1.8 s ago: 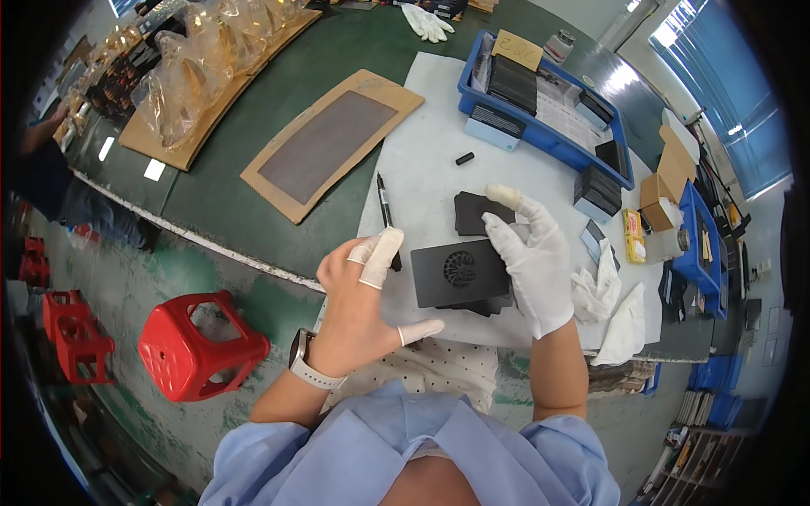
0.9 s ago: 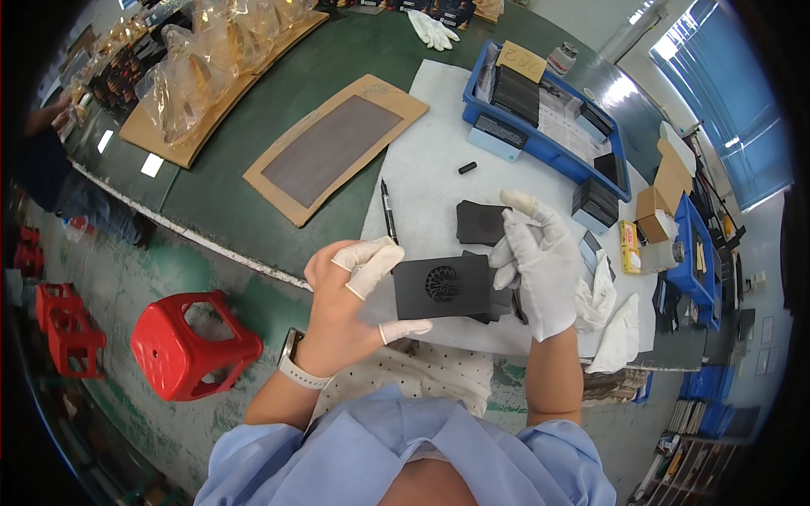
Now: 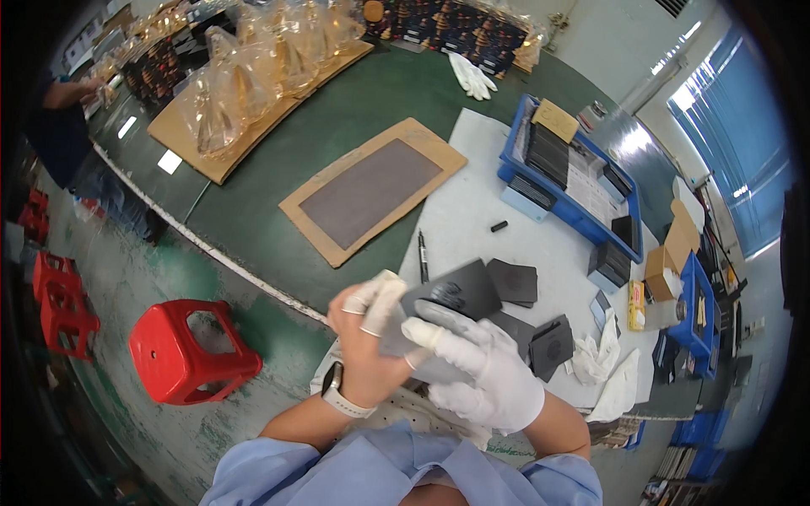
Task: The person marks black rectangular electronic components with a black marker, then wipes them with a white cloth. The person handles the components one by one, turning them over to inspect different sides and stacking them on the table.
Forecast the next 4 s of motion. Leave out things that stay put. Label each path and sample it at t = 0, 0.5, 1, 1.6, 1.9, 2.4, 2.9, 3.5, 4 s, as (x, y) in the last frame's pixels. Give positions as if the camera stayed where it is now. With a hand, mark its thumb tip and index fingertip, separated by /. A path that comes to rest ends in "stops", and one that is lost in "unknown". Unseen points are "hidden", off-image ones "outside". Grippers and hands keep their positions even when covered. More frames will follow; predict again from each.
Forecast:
black card with round logo and light-blue striped back: (451, 296) (344, 193) (341, 168) (337, 138) (336, 123) (387, 257) (434, 329) (485, 385) (486, 321)
left hand: (434, 342)/(399, 283) (392, 313)/(355, 308) (387, 307)/(355, 305) (384, 307)/(350, 308) (377, 298)/(354, 280) (392, 301)/(354, 235) (434, 366)/(402, 296) (476, 419)/(463, 356) (485, 365)/(440, 291)
right hand: (426, 394)/(417, 338) (334, 228)/(371, 235) (312, 222)/(383, 230) (375, 230)/(332, 238) (326, 167)/(320, 154) (380, 320)/(352, 300) (481, 271)/(476, 248) (491, 365)/(487, 297) (520, 313)/(534, 269)

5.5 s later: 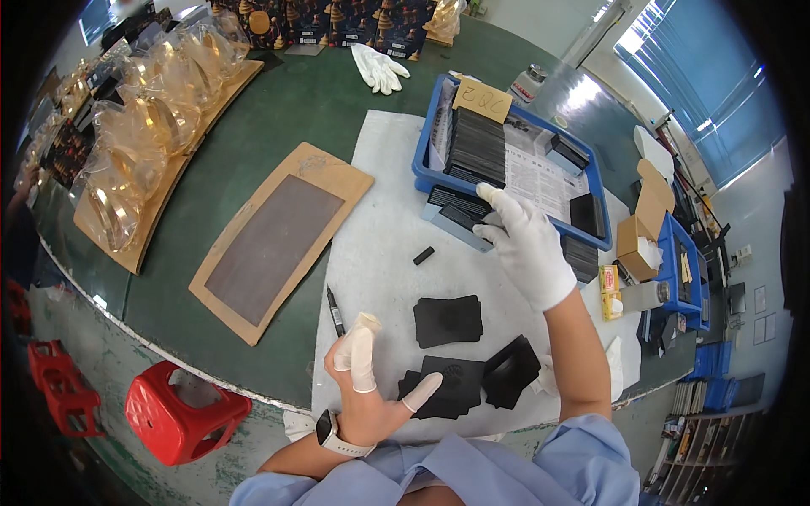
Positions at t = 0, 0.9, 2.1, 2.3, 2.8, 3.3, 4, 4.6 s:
black card with round logo and light-blue striped back: (448, 320) (448, 320) (449, 314) (459, 314) (475, 341) (473, 344) (455, 324) (465, 354)
left hand: (433, 379)/(364, 327) (406, 365)/(408, 339) (427, 350)/(427, 292) (434, 353)/(437, 295) (450, 374)/(460, 318) (443, 377)/(455, 320) (465, 373)/(434, 278) (460, 396)/(459, 308)
right hand: (484, 236)/(484, 196) (525, 270)/(530, 245) (514, 284)/(514, 270) (522, 283)/(519, 268) (511, 292)/(515, 266) (515, 299)/(516, 270) (459, 347)/(475, 278) (507, 298)/(517, 260)

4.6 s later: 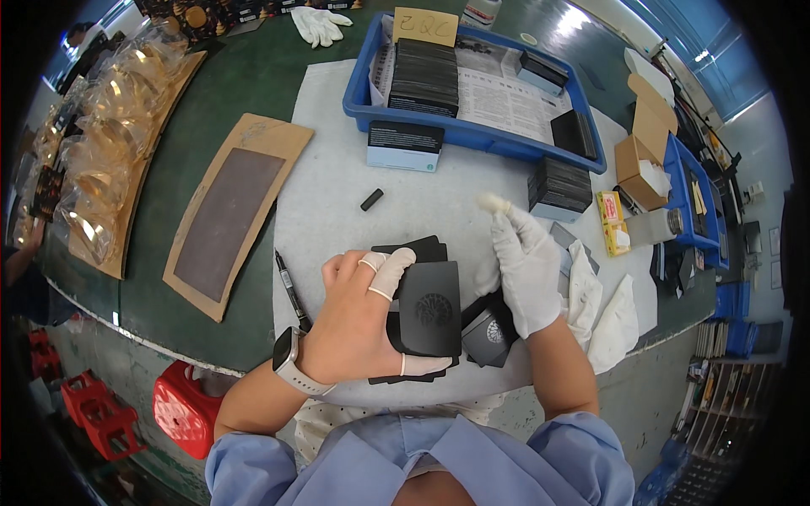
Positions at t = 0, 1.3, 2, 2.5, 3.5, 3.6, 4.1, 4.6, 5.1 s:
black card with round logo and light-blue striped back: (430, 309) (437, 317) (439, 265) (440, 310) (448, 285) (445, 281) (437, 267) (436, 262) (441, 271)
left hand: (436, 357)/(417, 255) (425, 345)/(433, 282) (449, 330)/(411, 234) (435, 345)/(442, 277) (429, 328)/(419, 262) (428, 324)/(415, 258) (423, 312)/(404, 250) (423, 308)/(402, 245) (425, 315)/(411, 244)
right hand: (481, 238)/(491, 193) (490, 222)/(491, 188) (408, 309)/(415, 250) (457, 250)/(462, 212) (513, 218)/(507, 189) (498, 229)/(499, 192) (512, 226)/(511, 191) (506, 231)/(502, 192) (482, 242)/(487, 199)

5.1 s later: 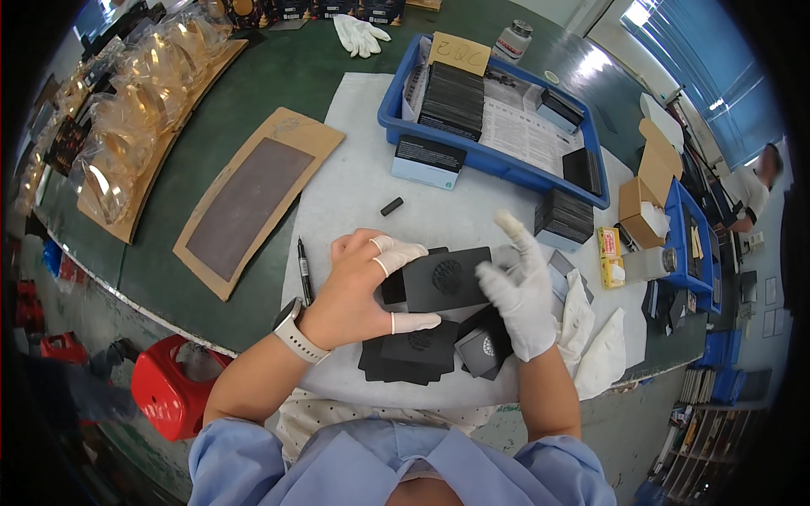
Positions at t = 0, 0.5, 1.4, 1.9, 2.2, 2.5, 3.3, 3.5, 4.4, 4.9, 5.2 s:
black card with round logo and light-blue striped back: (448, 278) (459, 269) (465, 248) (456, 278) (444, 281) (449, 299) (463, 273) (463, 267) (462, 329) (443, 182) (417, 156)
left hand: (427, 320)/(424, 251) (425, 317)/(402, 222) (442, 310)/(402, 213) (437, 320)/(442, 246) (427, 319)/(440, 247) (425, 331)/(451, 264) (421, 317)/(414, 218) (426, 313)/(411, 241) (444, 369)/(449, 278) (420, 316)/(397, 230) (407, 326)/(400, 245)
right hand: (488, 257)/(497, 219) (498, 249)/(503, 217) (469, 275)/(485, 220) (412, 314)/(412, 288) (477, 258)/(485, 232) (481, 254)/(484, 223) (500, 247)/(499, 214) (501, 246)/(502, 213) (494, 252)/(501, 214) (461, 195)/(460, 145) (436, 170)/(426, 126)

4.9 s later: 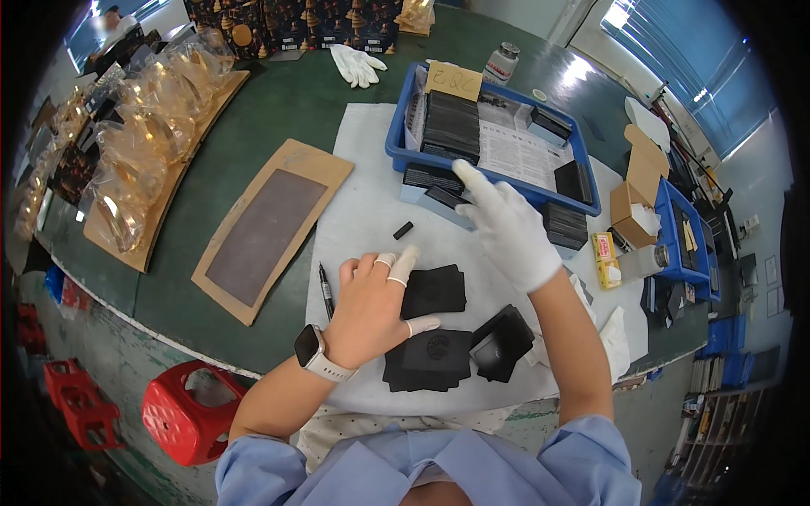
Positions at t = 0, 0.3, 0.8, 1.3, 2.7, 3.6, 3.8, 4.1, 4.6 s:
black card with round logo and light-blue striped back: (449, 206) (423, 184) (432, 192) stops
black card with round logo: (432, 291) (432, 291) (432, 291) (428, 284) (431, 288) (425, 262) (448, 279) (456, 293) (460, 310)
left hand: (435, 330)/(410, 252) (424, 340)/(412, 266) (417, 326)/(411, 268) (410, 319)/(411, 267) (415, 323)/(408, 268) (421, 306)/(399, 248) (435, 316)/(419, 258) (441, 332)/(432, 273) (441, 348)/(443, 285)
right hand: (465, 216)/(463, 171) (440, 194)/(430, 155) (487, 228)/(495, 196) (483, 261)/(503, 222) (442, 323)/(473, 228) (500, 273)/(503, 228) (447, 315)/(427, 289) (480, 273)/(491, 229) (489, 262)/(485, 244)

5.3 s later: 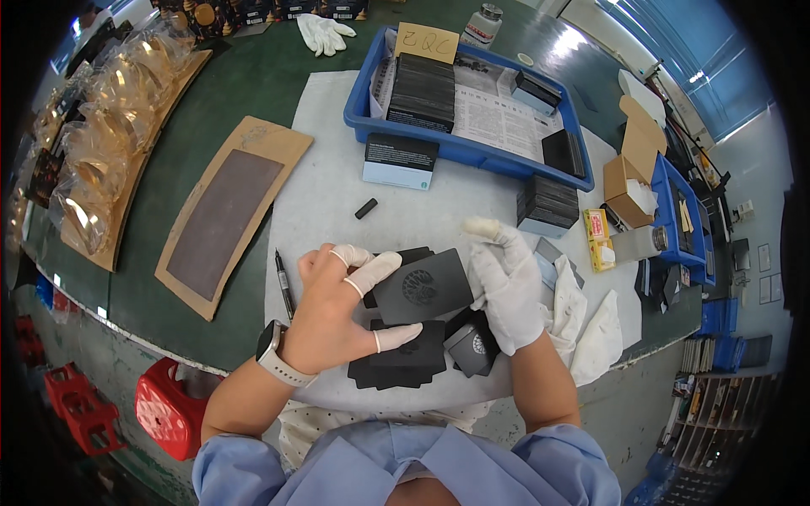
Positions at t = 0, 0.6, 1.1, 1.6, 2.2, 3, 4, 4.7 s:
black card with round logo: (423, 288) (411, 268) (427, 294) (427, 292) (420, 296) (419, 289) (415, 301) (400, 343)
left hand: (407, 328)/(397, 260) (403, 313)/(382, 247) (374, 285)/(356, 213) (346, 264)/(352, 232) (398, 337)/(397, 261) (397, 333)/(391, 259) (393, 341)/(389, 269) (356, 408)/(342, 310)
right hand: (473, 251)/(468, 223) (472, 256)/(485, 210) (455, 263)/(456, 224) (459, 261)/(458, 224) (465, 254)/(457, 226) (487, 229)/(479, 212) (487, 236)/(474, 217) (478, 225)/(467, 213)

